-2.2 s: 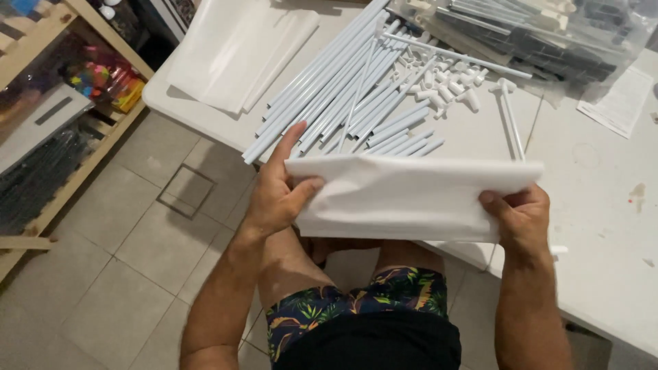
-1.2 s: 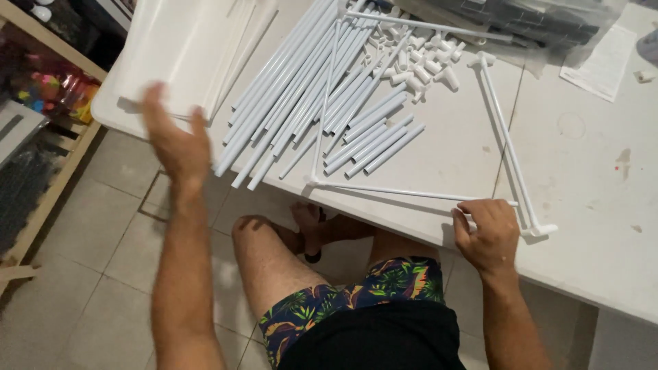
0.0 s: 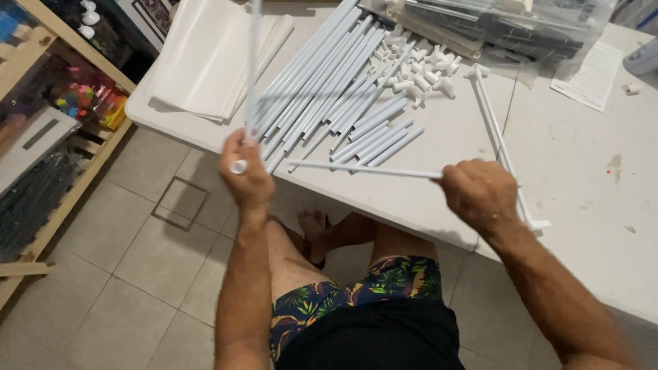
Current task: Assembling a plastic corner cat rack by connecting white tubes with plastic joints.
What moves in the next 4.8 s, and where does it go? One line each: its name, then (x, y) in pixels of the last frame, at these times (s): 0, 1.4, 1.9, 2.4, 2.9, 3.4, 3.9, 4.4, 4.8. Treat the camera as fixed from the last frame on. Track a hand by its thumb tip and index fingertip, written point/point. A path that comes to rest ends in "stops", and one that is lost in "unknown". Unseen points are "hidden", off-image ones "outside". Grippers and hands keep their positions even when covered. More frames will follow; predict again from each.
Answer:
thin white tube: (396, 172) (333, 116) (333, 116) (333, 116) (333, 116) (333, 116) (333, 116) hidden hidden
thin white tube: (253, 62) (304, 144) (260, 188) (220, 284) (193, 310) (206, 316) (167, 318) (204, 341) (226, 300)
thin white tube: hidden (430, 48) (393, 116) (346, 190) (318, 230) (314, 210) (357, 112) (354, 108) (343, 114)
white plastic corner joint: (239, 166) (260, 276) (221, 306) (219, 349) (190, 339) outside hidden hidden hidden
white plastic corner joint: hidden (343, 15) (299, 93) (218, 206) (195, 256) (193, 235) (109, 244) (181, 264) (242, 245)
left hand: (243, 143)/(245, 133) (256, 295)/(284, 237) (237, 263)/(230, 180) (228, 208)/(228, 188) (214, 244)/(202, 228) (206, 229)/(201, 218) (124, 236)/(127, 234) (190, 257)/(195, 254) (256, 246)/(248, 233)
right hand: (450, 173)/(459, 181) (477, 79)/(476, 99) (435, 137)/(432, 151) (363, 191)/(373, 192) (364, 226)/(380, 242) (366, 210)/(373, 205) (393, 172)/(405, 181) (325, 129)/(338, 121) (309, 187)/(308, 178)

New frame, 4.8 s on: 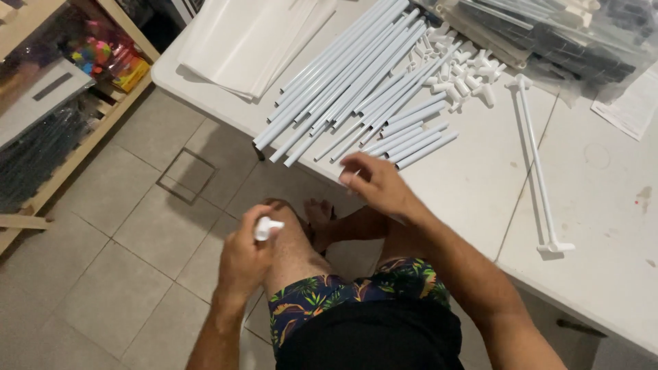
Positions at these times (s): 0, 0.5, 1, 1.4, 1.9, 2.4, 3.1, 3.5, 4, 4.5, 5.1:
thin white tube: (244, 283) (279, 235) (210, 263) (338, 234) (364, 239) (312, 220) (279, 229) (283, 260) (259, 264) (185, 269) (309, 254)
white plastic corner joint: hidden (198, 243) (126, 290) (255, 144) (301, 141) (422, 221) (402, 230) (383, 246) (383, 256) (458, 228) hidden
white plastic corner joint: (267, 228) (371, 234) (457, 171) hidden hidden hidden hidden hidden hidden hidden hidden
left hand: (282, 231)/(273, 216) (358, 236)/(347, 235) (290, 239)/(285, 245) (408, 313)/(397, 311) (346, 191)/(365, 181) (384, 225)/(383, 213) (368, 232)/(359, 230) (357, 253)/(341, 264) (350, 267)/(325, 263) (244, 226)/(243, 248) (357, 249)/(361, 237)
right hand: (343, 178)/(340, 168) (359, 241)/(364, 236) (447, 179)/(451, 157) (369, 221)/(356, 217) (367, 253)/(358, 275) (441, 205)/(385, 210) (391, 232)/(391, 233) (378, 255)/(389, 258) (369, 263)/(378, 259) (432, 223)/(443, 222) (393, 236)/(385, 226)

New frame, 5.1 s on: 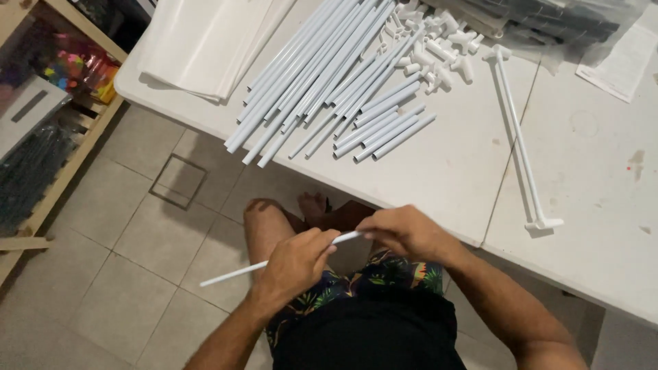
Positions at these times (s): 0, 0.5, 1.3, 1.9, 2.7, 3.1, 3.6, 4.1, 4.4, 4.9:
thin white tube: (283, 259) (295, 114) hidden hidden hidden hidden hidden hidden hidden hidden
thin white tube: (519, 138) (517, 132) (340, 185) (289, 229) (269, 247) (261, 250) (263, 250) (169, 224) (202, 237) (292, 280)
white plastic corner joint: (546, 223) (512, 233) (463, 247) (435, 248) (402, 249) (389, 237) (431, 211) (473, 185) (475, 123) hidden
white plastic corner joint: (498, 52) (498, 52) (202, 127) (161, 215) (142, 238) (136, 270) (129, 249) (35, 283) (82, 275) (250, 267)
left hand: (333, 249)/(338, 235) (278, 157)/(277, 143) (362, 203)/(362, 195) (313, 239)/(288, 241) (296, 253)/(274, 257) (286, 258)/(266, 261) (286, 254)/(270, 262) (195, 228)/(174, 243) (219, 234)/(222, 234) (326, 264)/(320, 268)
right hand: (367, 233)/(358, 223) (507, 187)/(530, 177) (425, 251)/(405, 217) (395, 262)/(399, 256) (389, 258)/(393, 253) (385, 242)/(390, 242) (392, 246)/(396, 247) (462, 191)/(473, 191) (463, 140)/(478, 109) (363, 157)/(369, 116)

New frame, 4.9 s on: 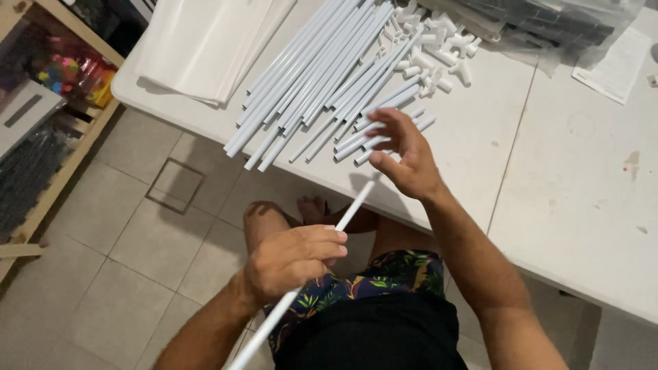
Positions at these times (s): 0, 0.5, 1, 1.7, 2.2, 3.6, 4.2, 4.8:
thin white tube: (303, 283) (208, 238) (118, 247) (330, 157) (337, 61) hidden hidden hidden
white plastic corner joint: (247, 270) (395, 260) (403, 221) hidden hidden hidden hidden hidden
left hand: (332, 264)/(325, 269) (303, 250)/(310, 251) (78, 237)/(119, 244) (305, 222)/(309, 189) (321, 102)/(327, 66) (417, 177)/(418, 168) (419, 178)/(419, 169) (424, 186)/(427, 162)
right hand: (365, 157)/(371, 115) (378, 249)/(384, 266) (385, 220)/(399, 226) (420, 172)/(436, 142) (419, 181)/(429, 168) (420, 177)/(423, 170) (419, 176)/(425, 169) (423, 184)/(434, 160)

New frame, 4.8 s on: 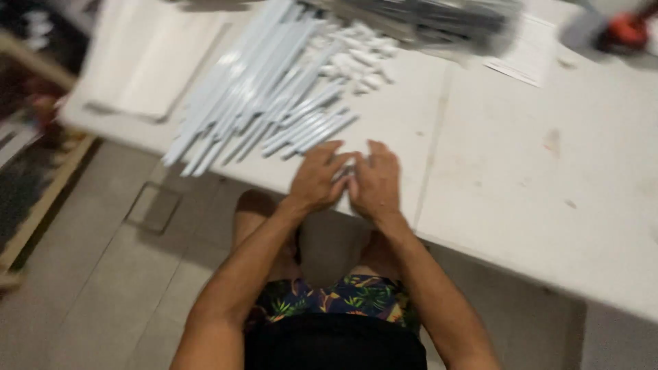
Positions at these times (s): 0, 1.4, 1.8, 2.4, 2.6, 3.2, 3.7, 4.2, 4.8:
left hand: (349, 178)/(350, 155) outside outside outside outside outside outside outside outside

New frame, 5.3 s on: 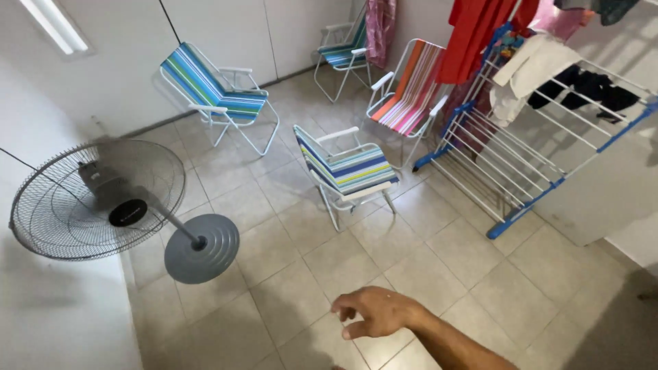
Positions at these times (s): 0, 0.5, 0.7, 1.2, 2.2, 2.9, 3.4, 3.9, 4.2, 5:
blue cardboard box: hidden hidden outside outside outside (122, 340) outside outside outside hidden
right hand: (343, 342)/(332, 319) (168, 289)/(171, 294) (129, 299)/(130, 301) outside (95, 342)/(101, 344) unknown

